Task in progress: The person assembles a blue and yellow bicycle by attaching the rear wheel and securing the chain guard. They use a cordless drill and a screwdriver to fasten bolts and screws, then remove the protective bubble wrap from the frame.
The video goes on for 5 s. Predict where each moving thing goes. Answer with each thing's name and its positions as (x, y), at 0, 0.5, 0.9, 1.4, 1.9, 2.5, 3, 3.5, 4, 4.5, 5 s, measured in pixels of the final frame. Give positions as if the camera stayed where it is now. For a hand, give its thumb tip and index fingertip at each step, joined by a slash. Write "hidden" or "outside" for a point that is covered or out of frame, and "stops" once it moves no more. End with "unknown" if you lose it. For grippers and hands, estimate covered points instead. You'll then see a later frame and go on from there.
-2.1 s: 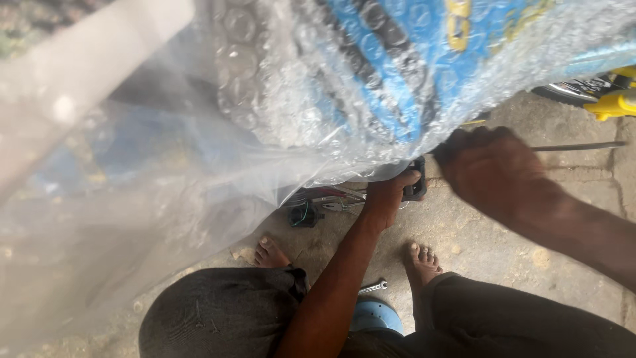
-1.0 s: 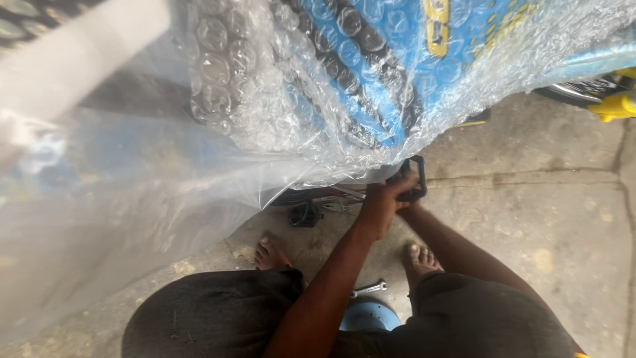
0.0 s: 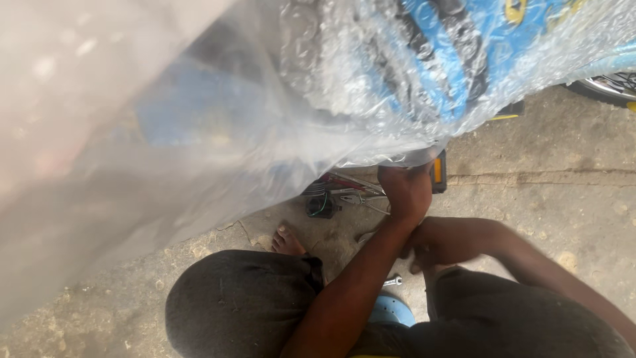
long flat steel pedal wrench: hidden (473, 148) (490, 136) hidden hidden (343, 171) (549, 137) (470, 144) (479, 148) (490, 153) (501, 159)
black pedal with orange reflector: (434, 171) (425, 157) (425, 168) (430, 173) (435, 178) (434, 169) (433, 171) (430, 173) (434, 169) (425, 171) (429, 170)
left hand: (431, 154)/(425, 149) (440, 153)/(420, 149) (437, 164)/(441, 163) (438, 174)/(430, 155) (435, 168)/(420, 150) (434, 157)/(426, 149) (449, 171)/(435, 165) (423, 167)/(440, 171) (458, 178)/(433, 175) (440, 179)/(433, 173) (442, 175)/(435, 159)
right hand: (418, 266)/(406, 256) (452, 136)/(464, 127) (520, 121)/(543, 122) (348, 182)/(328, 183) (363, 203)/(354, 202) (343, 185)/(339, 164) (557, 134)/(533, 134) (485, 145)/(499, 136) (395, 174)/(379, 165) (444, 172)/(402, 153) (494, 170)/(502, 156)

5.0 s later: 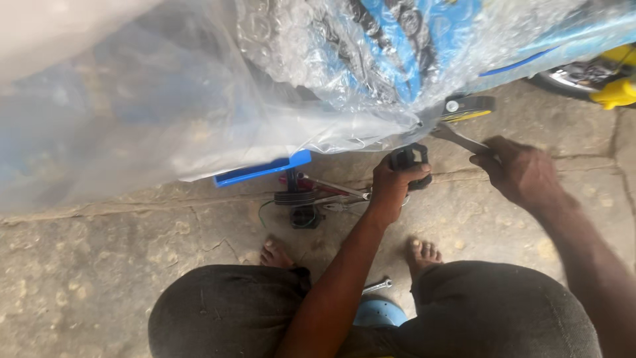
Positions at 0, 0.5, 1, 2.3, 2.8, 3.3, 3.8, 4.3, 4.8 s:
long flat steel pedal wrench: (479, 148) (484, 120) hidden (503, 129) (455, 140) (454, 145) stops
black pedal with orange reflector: (412, 165) (414, 159) (416, 166) (416, 160) (409, 167) (392, 158) (396, 180) (391, 170) (386, 160)
left hand: (425, 169)/(417, 155) (429, 157)/(422, 150) (431, 165)/(422, 154) (428, 160)/(427, 150) (416, 161)/(416, 156) (402, 157)/(399, 156) (400, 162)/(400, 164) (396, 174)/(391, 180) (395, 159)/(394, 153)
right hand: (474, 160)/(480, 146) (449, 141)/(456, 143) (428, 174)/(427, 173) (475, 148)/(461, 130) (440, 149)/(445, 143) (445, 146)/(449, 143) (441, 145)/(446, 153) (423, 169)/(427, 177) (448, 154)/(451, 147)

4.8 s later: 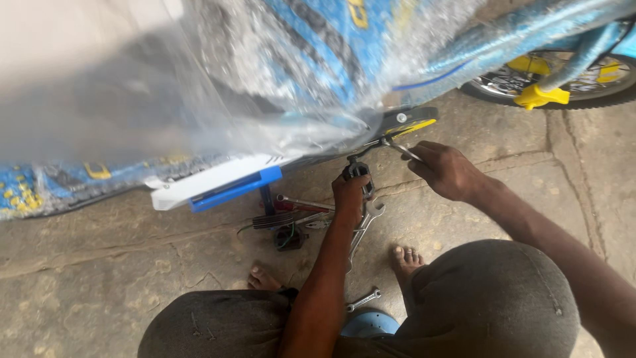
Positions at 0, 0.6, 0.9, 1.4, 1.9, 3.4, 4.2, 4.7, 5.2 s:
long flat steel pedal wrench: (413, 156) (410, 112) (385, 130) (370, 142) (437, 123) (428, 144) (418, 179) (402, 154) (413, 160)
black pedal with orange reflector: (359, 178) (373, 174) (377, 175) (373, 180) (377, 179) (376, 179) (361, 178) (353, 177) (355, 180)
left hand: (367, 176)/(366, 171) (382, 167)/(381, 163) (385, 166)/(383, 164) (378, 160)/(377, 164) (384, 170)/(381, 167) (384, 175)/(381, 174) (362, 200)/(352, 197) (362, 176)/(355, 178) (355, 210)/(348, 212)
right hand: (412, 165)/(414, 159) (385, 137)/(389, 142) (371, 149)/(362, 141) (351, 146)/(354, 142) (431, 120)/(446, 111) (423, 146)/(436, 143) (425, 178)/(434, 183) (395, 163)/(404, 156) (378, 185)/(386, 177)

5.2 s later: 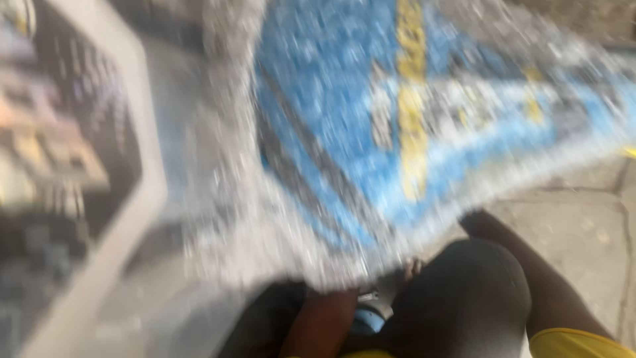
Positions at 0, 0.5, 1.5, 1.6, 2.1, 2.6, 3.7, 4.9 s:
long flat steel pedal wrench: (450, 163) (460, 174) hidden hidden hidden (456, 152) (430, 166) (430, 166)
black pedal with orange reflector: (382, 173) (383, 177) hidden hidden hidden (381, 155) (392, 129) (392, 129)
long steel offset ring spanner: (326, 243) (326, 243) (326, 243) (326, 243) (326, 243) (326, 243) (326, 243) (224, 167)
left hand: (375, 202)/(367, 201) (394, 174)/(385, 174) (387, 198)/(377, 196) (386, 199)/(376, 195) (384, 195)/(372, 186) (400, 159)/(386, 147) (369, 128)/(356, 107) unknown
right hand: (405, 179)/(416, 171) (466, 189)/(479, 179) (432, 185)/(434, 180) (425, 185)/(429, 180) (402, 176)/(410, 173) (472, 163)/(473, 160) (367, 152)/(370, 140) (329, 158)/(335, 152)

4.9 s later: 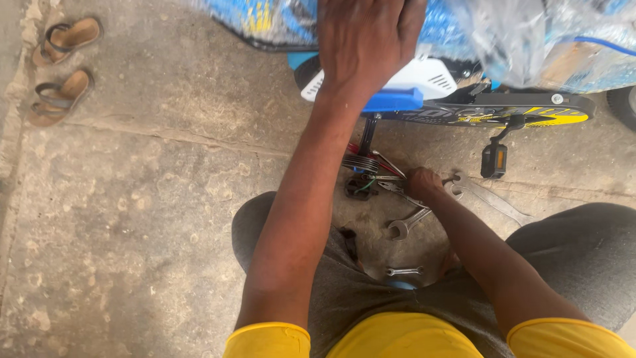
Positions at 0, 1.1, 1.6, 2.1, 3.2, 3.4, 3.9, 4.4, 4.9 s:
long steel offset ring spanner: (392, 166) hidden hidden (416, 142) (435, 136) (433, 131) (410, 137) (441, 134) (437, 133)
right hand: (402, 182)/(407, 177) (364, 167)/(368, 156) (362, 163)/(365, 156) (422, 155)/(427, 155) (421, 143)/(433, 146) (414, 144)/(425, 142) (383, 151)/(382, 139) (423, 150)/(421, 141) (417, 154)/(420, 144)

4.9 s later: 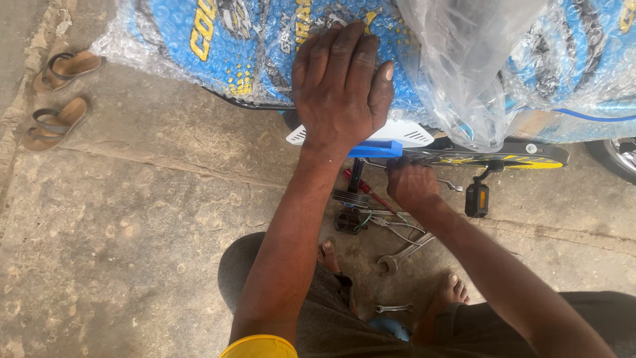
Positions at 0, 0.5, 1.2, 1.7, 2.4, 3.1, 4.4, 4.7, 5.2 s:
long steel offset ring spanner: (409, 174) (403, 181) (408, 169) (405, 167) (407, 175) (407, 173) (389, 175) (411, 173) (418, 173)
left hand: (387, 62)/(372, 37) (372, 68)/(358, 41) (380, 75)/(364, 50) (375, 166)/(348, 144) (367, 151)/(365, 146) (371, 156)/(370, 157) (370, 156)/(368, 147) (374, 156)/(373, 159) (374, 154)/(371, 154)
right hand: (402, 183)/(405, 174) (387, 179)/(391, 172) (394, 163)/(405, 165) (396, 164)/(402, 161) (402, 180)/(407, 176) (390, 172)/(388, 168) (373, 174)/(371, 158) (400, 175)/(398, 169) (418, 180)/(421, 172)

